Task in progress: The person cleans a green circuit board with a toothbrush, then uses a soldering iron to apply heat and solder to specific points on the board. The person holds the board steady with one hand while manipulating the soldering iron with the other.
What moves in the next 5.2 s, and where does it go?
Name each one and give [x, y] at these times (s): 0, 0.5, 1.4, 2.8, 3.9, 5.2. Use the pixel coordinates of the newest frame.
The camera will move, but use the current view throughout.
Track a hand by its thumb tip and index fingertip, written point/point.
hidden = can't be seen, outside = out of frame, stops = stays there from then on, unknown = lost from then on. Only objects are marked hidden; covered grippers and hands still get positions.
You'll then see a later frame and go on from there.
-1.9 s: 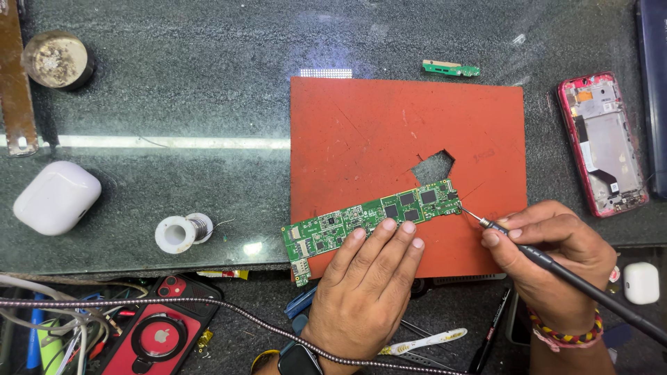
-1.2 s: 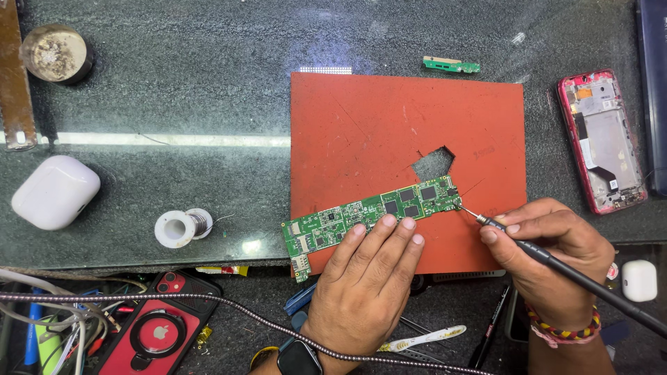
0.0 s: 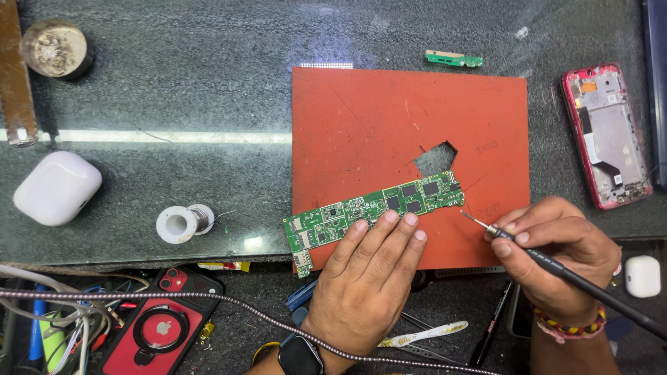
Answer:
long green circuit board: [373, 210] [377, 204] [378, 224] [373, 200] [369, 199] [367, 199]
black soldering iron: [566, 274] [572, 262] [559, 242] [451, 293] stops
left hand: [407, 265]/[420, 234] [400, 268]/[406, 234] [330, 295]/[312, 239] [347, 288]/[324, 226] stops
right hand: [502, 238]/[521, 235] [522, 231]/[540, 230] [532, 235]/[552, 239] [382, 266]/[390, 256] [377, 262]/[388, 255] [378, 271]/[391, 263]

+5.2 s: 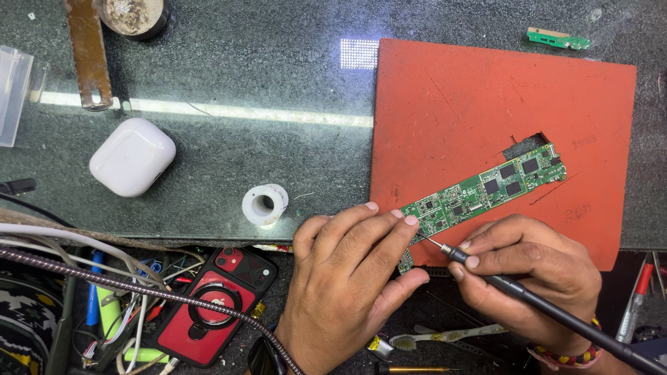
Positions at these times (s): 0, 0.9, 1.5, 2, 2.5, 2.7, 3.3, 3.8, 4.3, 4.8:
long green circuit board: [473, 196] [474, 196] [474, 195] [472, 194] [459, 180] stops
black soldering iron: [544, 306] [533, 313] [531, 314] [533, 311] [546, 298] [560, 292] [556, 280] [549, 283] stops
white solder wire spool: [265, 203] [265, 203] [265, 203] [265, 203] [265, 203] [265, 203] [382, 268] [389, 267] stops
left hand: [423, 283]/[411, 220] [424, 281]/[410, 219] [425, 282]/[410, 221] [425, 282]/[409, 222] [389, 276]/[355, 252] [309, 229]/[239, 194] [409, 261]/[386, 223] [410, 264]/[394, 222] stops
right hand: [454, 269]/[473, 263] [461, 278]/[483, 281] [458, 277]/[480, 282] [462, 276]/[486, 281] [480, 273]/[503, 267] [494, 264]/[514, 258] [502, 265]/[517, 252] [491, 265]/[507, 251] [486, 268]/[503, 254] [487, 268]/[502, 253]

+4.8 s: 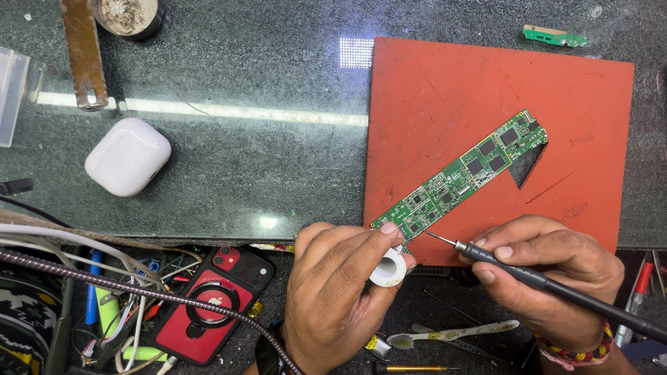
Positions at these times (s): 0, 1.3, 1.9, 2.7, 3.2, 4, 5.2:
black soldering iron: [548, 284] [547, 297] [513, 308] stops
white solder wire spool: [387, 267] [356, 250] [320, 216] stops
left hand: [408, 265]/[393, 222] [379, 244]/[352, 210] [411, 264]/[395, 237] [417, 267]/[398, 246] [412, 265]/[398, 244] [408, 262]/[397, 241] [407, 262]/[395, 243]
right hand: [487, 269]/[503, 254] [486, 278]/[507, 267] [459, 291]/[479, 287] [459, 286]/[475, 282] stops

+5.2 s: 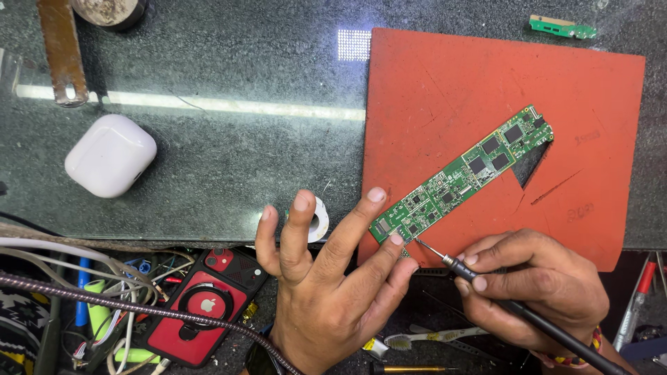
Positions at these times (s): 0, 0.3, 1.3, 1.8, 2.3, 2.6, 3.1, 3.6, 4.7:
black soldering iron: [518, 308] [520, 309] [518, 308] [519, 308] [519, 308] [553, 306] [565, 286] [554, 289] [547, 291]
white solder wire spool: [316, 220] [316, 220] [316, 220] [316, 220] [316, 220] [316, 220] [379, 287] [401, 272] [401, 272]
left hand: [407, 263]/[394, 243] [407, 262]/[394, 244] [406, 262]/[395, 244] [406, 262]/[395, 245] [405, 263]/[395, 246] [364, 243]/[348, 215] [397, 262]/[372, 234] [407, 274]/[404, 226] [412, 278]/[406, 228]
right hand: [462, 283]/[479, 282] [462, 283]/[481, 282] [462, 280]/[481, 279] [461, 279]/[482, 280] [463, 284]/[483, 282] [490, 280]/[516, 273] [520, 275]/[539, 260] [493, 268]/[515, 255] [486, 275]/[506, 259]

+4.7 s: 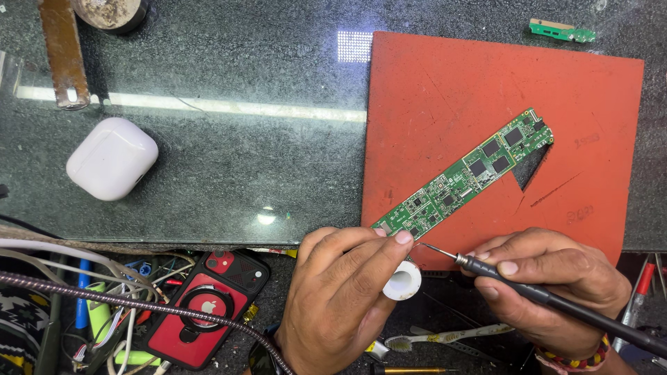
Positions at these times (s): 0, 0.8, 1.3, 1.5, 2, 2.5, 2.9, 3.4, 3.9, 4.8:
black soldering iron: [547, 298] [516, 310] [516, 310] [516, 309] [515, 311] [515, 309] [514, 310] [515, 310] [515, 313] [554, 305]
white solder wire spool: [401, 279] [338, 245] [338, 242] [338, 242] [343, 240] [345, 241] [346, 243] stops
left hand: [412, 283]/[406, 234] [358, 234]/[327, 196] [356, 232]/[328, 192] [356, 232]/[327, 192] [366, 238]/[332, 192] [373, 241]/[333, 192] [373, 242]/[336, 193] unknown
right hand: [486, 281]/[506, 265] [465, 287]/[487, 287] [471, 288]/[487, 278] [468, 289]/[489, 280] [464, 286]/[487, 281] [463, 286]/[487, 282] [462, 284]/[485, 281] [463, 282]/[485, 281] [462, 284]/[484, 285] [500, 281]/[525, 271]

